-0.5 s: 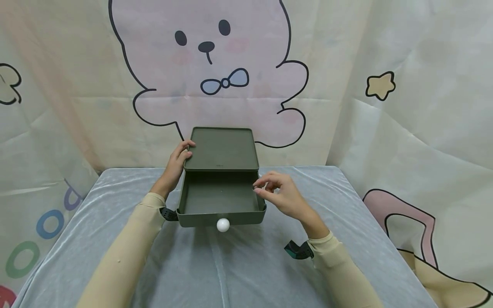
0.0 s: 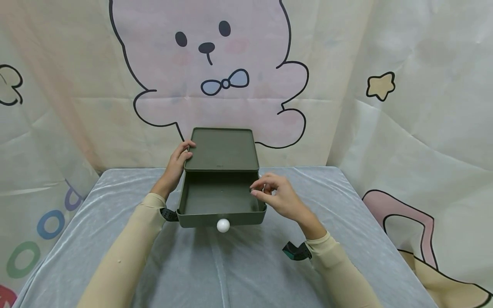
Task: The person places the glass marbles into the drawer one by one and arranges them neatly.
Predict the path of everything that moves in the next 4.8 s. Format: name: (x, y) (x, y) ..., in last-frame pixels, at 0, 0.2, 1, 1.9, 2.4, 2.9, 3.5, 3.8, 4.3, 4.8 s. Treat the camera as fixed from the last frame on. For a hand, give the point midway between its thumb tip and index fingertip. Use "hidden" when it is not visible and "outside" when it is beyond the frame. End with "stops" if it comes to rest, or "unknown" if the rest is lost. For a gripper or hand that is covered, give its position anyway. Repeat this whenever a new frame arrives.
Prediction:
dark glass marble: (250, 189) (250, 190) (248, 211) stops
right hand: (255, 193) (254, 193) (257, 191) (278, 184) (283, 187) (291, 188) (297, 192) (298, 196) (298, 204) (297, 207)

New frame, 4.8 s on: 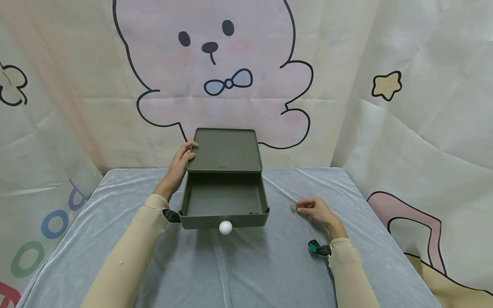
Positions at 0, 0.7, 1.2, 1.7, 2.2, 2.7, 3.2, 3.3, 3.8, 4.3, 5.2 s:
red glass marble: (297, 208) (297, 208) (298, 208) (298, 208) (297, 205) (296, 199) (294, 194) (293, 192) (285, 184) (279, 180) (264, 183)
right hand: (301, 208) (301, 210) (300, 210) (301, 209) (301, 206) (299, 200) (296, 194) (296, 193) (288, 185) (283, 183) (268, 187)

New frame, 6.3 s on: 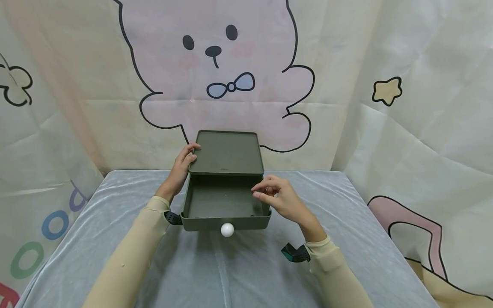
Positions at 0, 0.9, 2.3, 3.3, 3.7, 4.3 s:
right hand: (257, 195) (271, 186) (298, 192) (298, 213) stops

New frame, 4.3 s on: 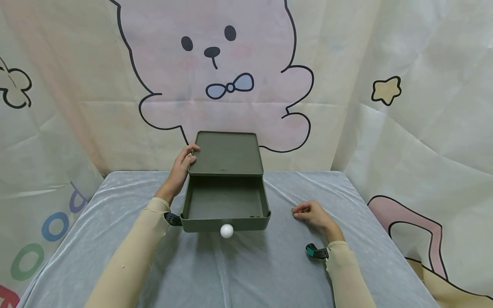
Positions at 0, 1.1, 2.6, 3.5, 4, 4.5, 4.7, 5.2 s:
green glass marble: (294, 212) (297, 210) (279, 183) (255, 189) (252, 191) (250, 194) (250, 194) (252, 214)
right hand: (298, 215) (301, 213) (284, 185) (259, 193) (256, 195) (255, 196) (255, 196) (263, 188)

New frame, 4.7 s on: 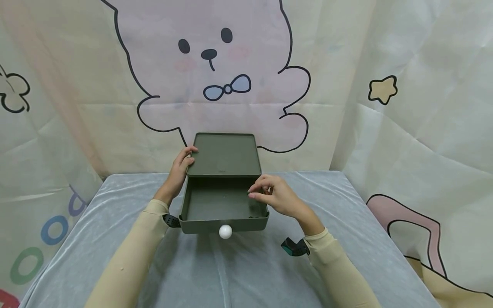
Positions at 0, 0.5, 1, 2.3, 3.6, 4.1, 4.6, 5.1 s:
green glass marble: (248, 194) (250, 214) (250, 214) hidden hidden hidden hidden hidden
right hand: (253, 197) (261, 189) (280, 185) (293, 190) (297, 206) (295, 209) (295, 210) (295, 205)

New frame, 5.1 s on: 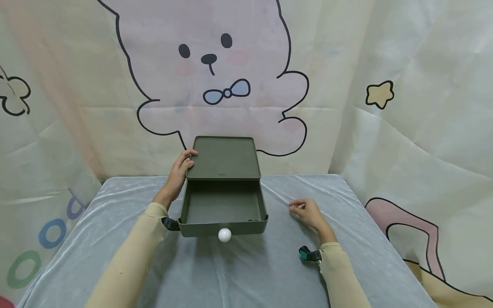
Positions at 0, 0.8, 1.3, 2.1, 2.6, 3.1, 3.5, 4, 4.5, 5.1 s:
yellow-green glass marble: (290, 207) (283, 195) (281, 192) (272, 188) (263, 188) (253, 194) (249, 197) (249, 198) (249, 217) (249, 217)
right hand: (294, 208) (286, 196) (283, 194) (275, 190) (267, 190) (257, 197) (253, 200) (253, 202) (264, 192) (276, 190)

